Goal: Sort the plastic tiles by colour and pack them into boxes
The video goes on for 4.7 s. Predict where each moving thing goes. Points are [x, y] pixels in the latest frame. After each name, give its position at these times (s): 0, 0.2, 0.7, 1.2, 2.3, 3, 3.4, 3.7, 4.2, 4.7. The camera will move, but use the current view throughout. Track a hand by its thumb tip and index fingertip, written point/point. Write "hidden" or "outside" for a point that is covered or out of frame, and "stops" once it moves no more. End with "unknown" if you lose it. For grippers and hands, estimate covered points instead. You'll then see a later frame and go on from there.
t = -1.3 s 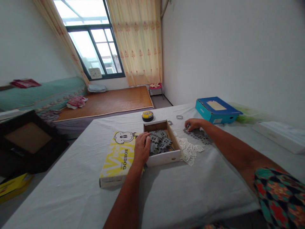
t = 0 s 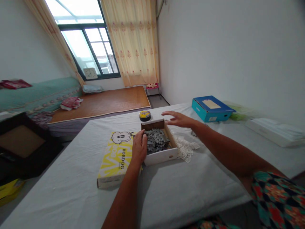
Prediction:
bunch of grey tiles: [194, 134] [194, 134] [198, 129] [196, 131] [189, 133] [181, 131] [183, 131] [168, 120] [157, 138] [157, 138]
grey plastic tile: hidden hidden hidden hidden [208, 137] [208, 137] [208, 137] [208, 137] [208, 137] [193, 121]
right hand: [167, 124]/[162, 116] [194, 130]/[188, 118] [196, 134]/[192, 119] [196, 134]/[193, 125] [194, 140]/[185, 132] [186, 134]/[179, 129] [187, 136]/[179, 130] [167, 126]/[162, 118] [192, 131]/[190, 127] [193, 125]/[190, 121]

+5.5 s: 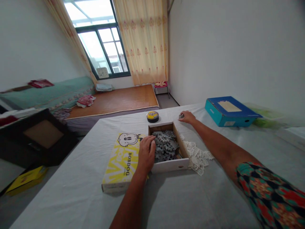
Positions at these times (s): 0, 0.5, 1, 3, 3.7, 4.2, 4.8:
yellow and white shoebox: [152, 155] [152, 155] [152, 155] [165, 146] [163, 145] [230, 138] [266, 147]
left hand: [154, 142]/[157, 138] [153, 141]/[156, 137] [151, 141]/[153, 135] [152, 142]/[147, 132] [155, 152]/[150, 140] [215, 164]/[208, 148] [158, 144]/[160, 141]
right hand: [179, 120]/[181, 116] [178, 119]/[178, 116] [168, 156]/[162, 151] [191, 157]/[186, 148] [184, 156]/[178, 145] [291, 151]/[270, 135] outside

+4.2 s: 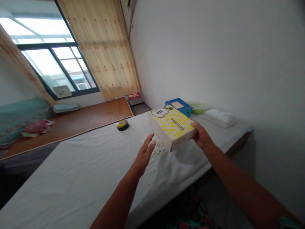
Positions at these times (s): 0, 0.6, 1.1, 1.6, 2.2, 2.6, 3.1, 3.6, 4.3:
yellow and white shoebox: [172, 126] [200, 126] stops
round black tin: [123, 127] [123, 127] [123, 127] [123, 130] [125, 148] [132, 153] [126, 148] [132, 151] [136, 152]
round yellow tin lid: [122, 123] [122, 123] [122, 123] [121, 126] [125, 142] [133, 147] [166, 128] [168, 132] [168, 132]
left hand: [153, 142]/[153, 135] [122, 145]/[125, 143] [118, 151]/[121, 144] [117, 151]/[117, 142] [133, 152]/[117, 141] [140, 160]/[128, 142] [131, 154]/[119, 142] [135, 158]/[126, 144] [138, 161]/[131, 145]
right hand: [192, 124]/[188, 118] [213, 117]/[213, 112] [131, 139]/[129, 131] [117, 129]/[122, 123] [126, 146]/[125, 137] [133, 154]/[131, 142] [164, 134]/[166, 125] [151, 156]/[147, 141] [152, 143]/[150, 139]

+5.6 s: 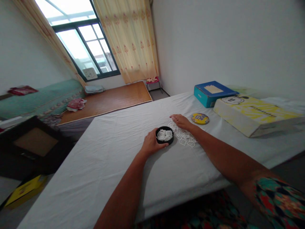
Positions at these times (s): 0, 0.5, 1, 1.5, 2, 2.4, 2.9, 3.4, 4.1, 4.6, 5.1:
handful of white tiles: [183, 135] [183, 136] [182, 134] [184, 127] [165, 125] [165, 135] hidden hidden hidden hidden hidden
handful of white tiles: hidden hidden hidden hidden hidden [185, 136] [185, 136] [184, 135] [189, 140] [189, 136] [171, 119]
left hand: [167, 145]/[160, 129] [167, 145]/[160, 128] [167, 145]/[160, 129] [168, 145]/[160, 129] [168, 146]/[161, 130] [168, 145]/[161, 129] [167, 136]/[167, 126] [167, 142]/[162, 127] stops
right hand: [171, 118]/[168, 119] [183, 147]/[173, 132] [178, 139]/[177, 132] [181, 128]/[180, 125] [159, 127]/[160, 124] [165, 121]/[158, 121] [185, 136]/[188, 124] [179, 138]/[174, 133] [185, 142]/[182, 140] [187, 138]/[185, 138] [167, 121]/[166, 120]

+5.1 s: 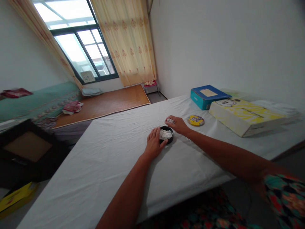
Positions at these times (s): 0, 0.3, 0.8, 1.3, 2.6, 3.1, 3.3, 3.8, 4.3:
round yellow tin lid: [196, 120] [196, 120] [196, 120] [196, 120] hidden [190, 122] [189, 123] [181, 121] [162, 134]
handful of white tiles: [170, 121] [166, 132] hidden hidden hidden hidden hidden hidden hidden
few white tiles: hidden hidden [193, 138] [189, 137] [168, 132] hidden hidden hidden hidden
left hand: [167, 141]/[161, 128] [166, 141]/[160, 128] [164, 139]/[162, 129] [164, 138]/[162, 129] [168, 142]/[169, 133] [170, 143]/[171, 132] [171, 143]/[172, 134] [161, 135]/[160, 127] [162, 145]/[154, 129]
right hand: [166, 122]/[165, 122] [166, 120]/[162, 124] [184, 125]/[184, 126] [186, 141]/[184, 137] [182, 119]/[180, 118] [187, 126]/[188, 118] [185, 127]/[186, 119] [178, 126]/[177, 117] [163, 142]/[159, 128]

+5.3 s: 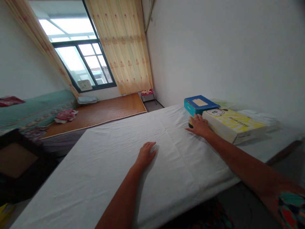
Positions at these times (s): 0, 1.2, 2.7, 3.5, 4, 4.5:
left hand: [155, 151]/[157, 143] [187, 167]/[189, 165] [189, 167]/[191, 164] stops
right hand: [185, 127]/[189, 118] [164, 153]/[161, 158] stops

